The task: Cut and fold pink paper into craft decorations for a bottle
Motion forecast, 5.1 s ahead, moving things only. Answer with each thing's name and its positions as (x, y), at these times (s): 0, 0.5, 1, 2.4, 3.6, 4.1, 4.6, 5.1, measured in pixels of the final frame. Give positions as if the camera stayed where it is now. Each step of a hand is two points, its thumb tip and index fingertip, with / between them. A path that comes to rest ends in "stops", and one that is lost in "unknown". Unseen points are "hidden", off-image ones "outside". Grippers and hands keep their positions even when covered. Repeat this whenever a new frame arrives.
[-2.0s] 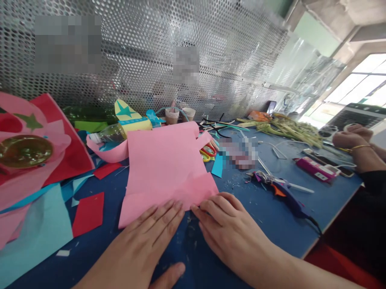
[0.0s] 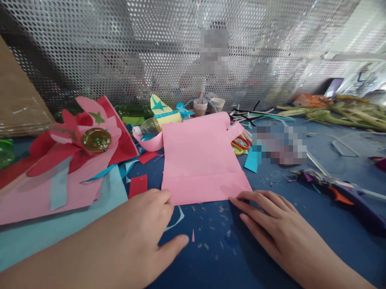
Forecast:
pink paper sheet: (200, 162) (199, 164) (195, 158) (200, 120) (186, 137) (195, 145) (194, 130) (175, 107)
right hand: (244, 216)/(231, 201) (243, 215)/(229, 201) (222, 212)/(210, 202) (246, 148)/(239, 139) unknown

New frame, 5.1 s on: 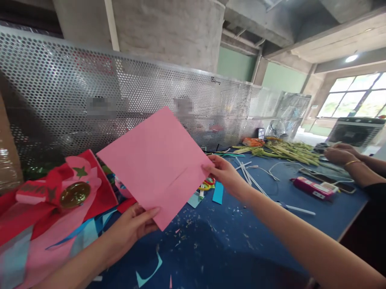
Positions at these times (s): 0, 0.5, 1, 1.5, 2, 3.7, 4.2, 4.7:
pink paper sheet: (158, 166) (164, 177) (153, 178) (168, 184) (165, 238) (172, 257) (163, 264) (157, 262)
scissors with yellow and red handles: (207, 185) (207, 185) (207, 185) (207, 185) (207, 185) (226, 171) (243, 203) (266, 246)
left hand: (164, 208)/(164, 206) (164, 196)/(171, 195) (163, 194)/(165, 189) (130, 182)/(143, 176) (158, 192)/(157, 184) (173, 227)/(179, 217) (171, 212)/(174, 207) (169, 196)/(164, 192)
right hand: (201, 164)/(203, 161) (188, 183)/(192, 184) (198, 174)/(190, 176) (203, 172)/(194, 175) (182, 196)/(182, 215) (235, 168)/(222, 168) unknown

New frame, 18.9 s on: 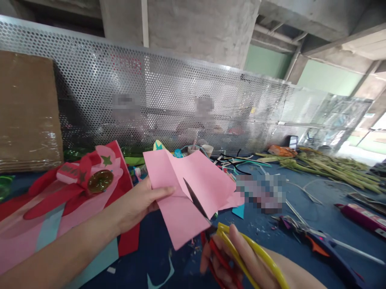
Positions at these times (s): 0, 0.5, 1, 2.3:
pink paper sheet: (187, 193) (190, 196) (188, 197) (192, 209)
left hand: (181, 187)/(178, 176) (187, 193)/(185, 181) (183, 190)/(178, 181) (188, 209)/(195, 196)
right hand: (217, 221)/(201, 273) (226, 225)/(219, 274) (233, 205)/outside unknown

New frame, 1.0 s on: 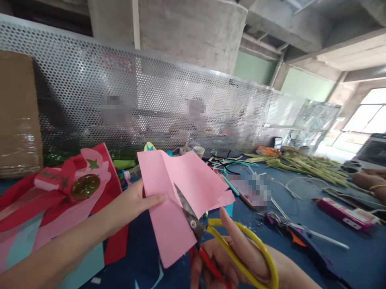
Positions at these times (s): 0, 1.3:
pink paper sheet: (178, 199) (180, 210)
left hand: (172, 192)/(168, 184) (177, 210)/(184, 198)

